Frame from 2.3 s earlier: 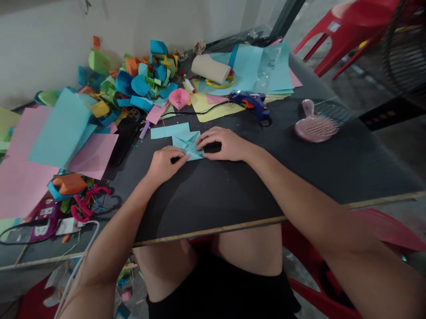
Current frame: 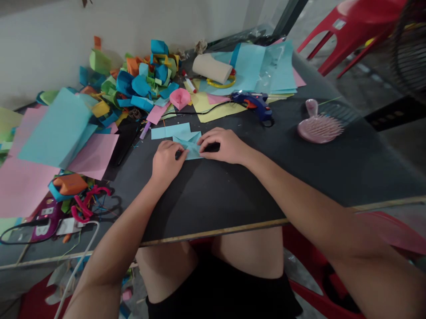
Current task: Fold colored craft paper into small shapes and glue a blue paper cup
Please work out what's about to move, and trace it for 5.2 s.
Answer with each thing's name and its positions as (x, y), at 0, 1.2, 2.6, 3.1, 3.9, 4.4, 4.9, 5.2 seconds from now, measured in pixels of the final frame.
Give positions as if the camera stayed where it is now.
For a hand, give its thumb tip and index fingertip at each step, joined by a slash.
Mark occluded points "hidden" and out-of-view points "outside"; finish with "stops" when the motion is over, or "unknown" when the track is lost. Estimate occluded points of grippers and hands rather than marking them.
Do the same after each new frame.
left hand: (186, 151)/(183, 155) (185, 158)/(186, 154) (186, 157)/(185, 151) (189, 157)/(189, 151) (192, 162)/(194, 154) (193, 162)/(193, 154) (195, 164)/(194, 153) (192, 161)/(191, 155)
right hand: (200, 154)/(201, 156) (203, 151)/(188, 149) (194, 152)/(189, 147) (195, 156)/(188, 147) (210, 145)/(203, 146) (214, 152)/(208, 150) (201, 156)/(190, 150) (200, 163)/(189, 148)

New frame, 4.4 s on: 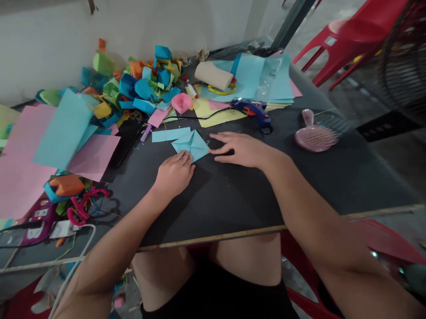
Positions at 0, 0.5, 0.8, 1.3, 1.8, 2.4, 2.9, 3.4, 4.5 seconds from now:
light blue folded origami paper: (191, 145) (188, 143) (187, 143) (191, 144) (182, 138) (182, 139) (190, 146) (190, 149) (194, 155)
left hand: (194, 166)/(194, 158) (195, 168)/(195, 157) (193, 165)/(192, 159) (191, 162)/(193, 158) (192, 166)/(182, 150) (194, 170)/(181, 150) (194, 168)/(185, 156) (187, 161)/(184, 160) (187, 149)/(183, 146)
right hand: (214, 157)/(209, 155) (202, 160)/(191, 153) (200, 167)/(190, 151) (198, 163)/(195, 150) (191, 178)/(187, 153) (194, 176)/(185, 153) (205, 147)/(196, 132) (193, 163)/(190, 147) (201, 147)/(200, 146)

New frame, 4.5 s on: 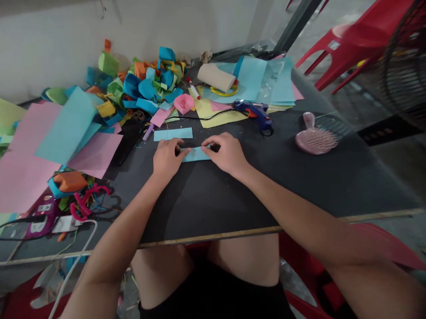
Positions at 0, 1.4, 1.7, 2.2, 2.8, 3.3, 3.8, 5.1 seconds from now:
light blue folded origami paper: (195, 154) (194, 157) (200, 165) (196, 172) (196, 153) (192, 151) (194, 158) (189, 151)
left hand: (188, 148)/(184, 146) (184, 147)/(184, 149) (191, 153)/(191, 153) (190, 157)/(191, 156) (193, 153)/(193, 157) (191, 153)/(191, 147) (189, 154)/(191, 152) (192, 155)/(189, 158)
right hand: (202, 147)/(201, 145) (196, 149)/(193, 153) (194, 151)/(192, 153) (192, 157)/(193, 156) (199, 141)/(200, 146) (193, 154)/(189, 150) (195, 152)/(191, 149) (190, 157)/(199, 160)

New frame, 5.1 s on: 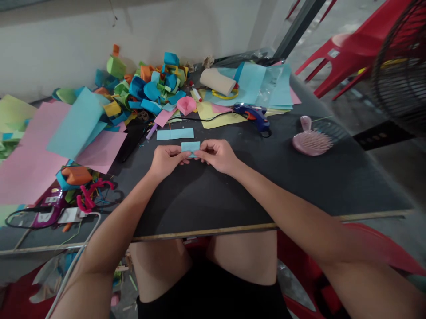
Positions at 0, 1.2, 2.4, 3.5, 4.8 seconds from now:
light blue folded origami paper: (190, 149) (195, 166) (191, 154) (190, 154) (191, 162)
left hand: (192, 153)/(190, 156) (196, 155)/(193, 168) (194, 154)/(189, 166) (195, 159)/(187, 170) (196, 180)/(203, 154)
right hand: (191, 154)/(199, 158) (192, 153)/(196, 168) (188, 161)/(195, 171) (190, 161)/(194, 172) (192, 164)/(191, 181)

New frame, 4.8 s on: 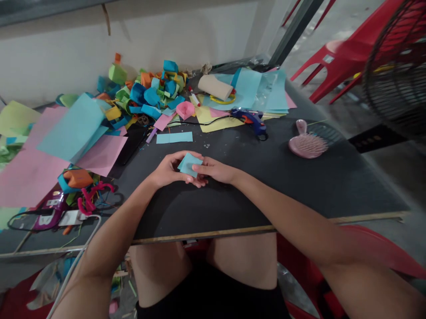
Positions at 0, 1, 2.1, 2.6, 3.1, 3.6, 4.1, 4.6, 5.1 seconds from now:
light blue folded origami paper: (190, 165) (188, 158) (190, 165) (188, 164) (188, 163) (185, 159) (187, 155) (187, 154) (187, 151)
left hand: (195, 182)/(202, 157) (197, 172)/(197, 151) (191, 157)/(193, 154) (188, 154)/(189, 152) (190, 155)/(191, 154) (185, 150)/(187, 150) (188, 152)/(187, 150) (187, 153)/(185, 144) (187, 151)/(183, 145)
right hand: (191, 167)/(190, 184) (189, 160)/(188, 167) (186, 159)/(184, 164) (188, 157)/(192, 169) (189, 156)/(189, 166) (189, 153)/(190, 161) (192, 152)/(195, 155) (189, 156)/(194, 158) (189, 157)/(194, 160)

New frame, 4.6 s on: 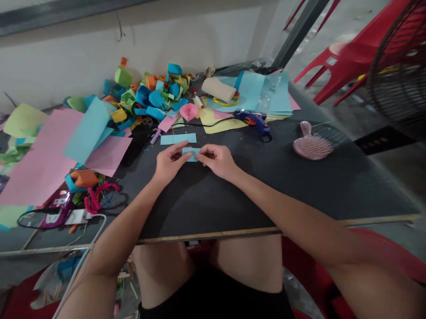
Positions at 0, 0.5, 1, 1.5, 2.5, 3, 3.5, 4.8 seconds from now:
light blue folded origami paper: (191, 154) (191, 151) (190, 155) (198, 156) (193, 151) (200, 166) (197, 157) (206, 159)
left hand: (192, 153)/(189, 145) (191, 151)/(187, 145) (194, 156)/(191, 146) (194, 160)/(198, 160) (187, 153)/(190, 154) (195, 158)/(198, 156) (193, 159)/(195, 158) (196, 163)/(201, 164)
right hand: (193, 156)/(199, 158) (193, 158)/(198, 160) (197, 157)/(196, 159) (204, 158)/(202, 157) (217, 153)/(223, 149) (197, 161)/(195, 158) (201, 158)/(201, 160) (206, 164)/(209, 158)

